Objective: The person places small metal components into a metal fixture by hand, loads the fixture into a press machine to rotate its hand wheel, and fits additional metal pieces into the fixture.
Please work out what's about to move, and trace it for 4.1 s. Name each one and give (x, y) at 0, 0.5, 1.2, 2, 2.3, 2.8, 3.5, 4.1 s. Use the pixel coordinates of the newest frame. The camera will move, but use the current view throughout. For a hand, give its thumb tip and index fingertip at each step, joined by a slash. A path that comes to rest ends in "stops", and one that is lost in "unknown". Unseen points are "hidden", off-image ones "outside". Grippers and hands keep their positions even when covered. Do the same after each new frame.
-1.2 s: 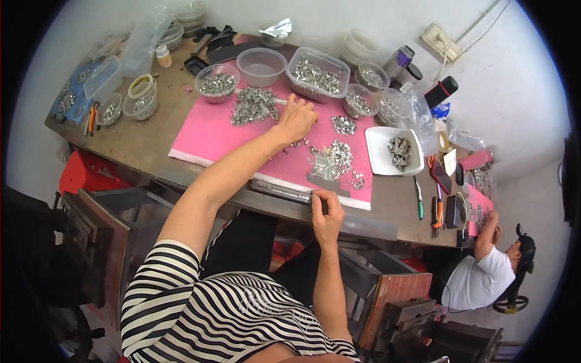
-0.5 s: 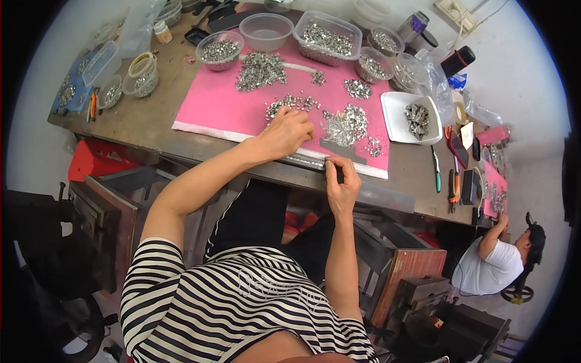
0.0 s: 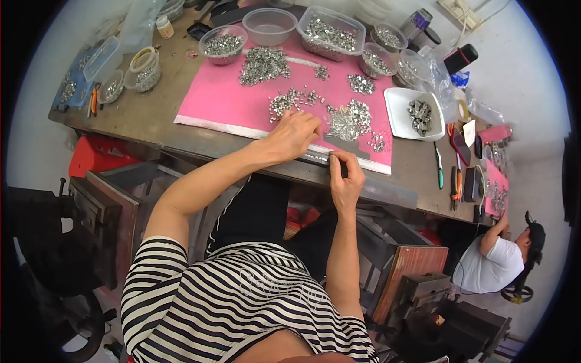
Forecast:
small silver metal component: (320, 136) (315, 154) (316, 158) hidden hidden hidden hidden hidden
small silver metal piece: hidden hidden hidden hidden hidden hidden (374, 141) (328, 153)
left hand: (312, 135)/(313, 132) (309, 153)/(309, 150) (309, 161)/(312, 153) (326, 136)/(327, 130) (317, 136)/(323, 130) (314, 147)/(317, 140) (312, 153)/(312, 147) (313, 158)/(322, 151)

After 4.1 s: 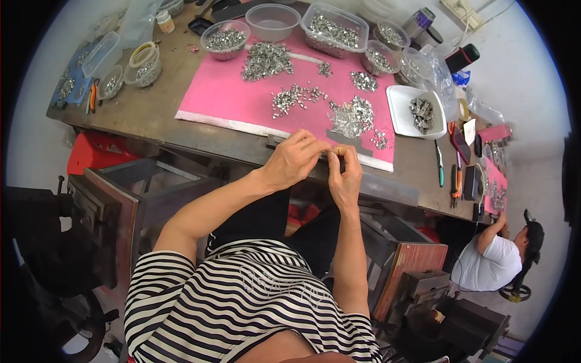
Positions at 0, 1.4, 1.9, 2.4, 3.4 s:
thin flat metal piece: hidden (331, 108) (337, 109) (329, 151) (323, 151)
right hand: (331, 152)/(334, 153) (329, 112)/(334, 112) (337, 112)/(342, 116) (334, 151)/(334, 148) (328, 153)/(329, 150)

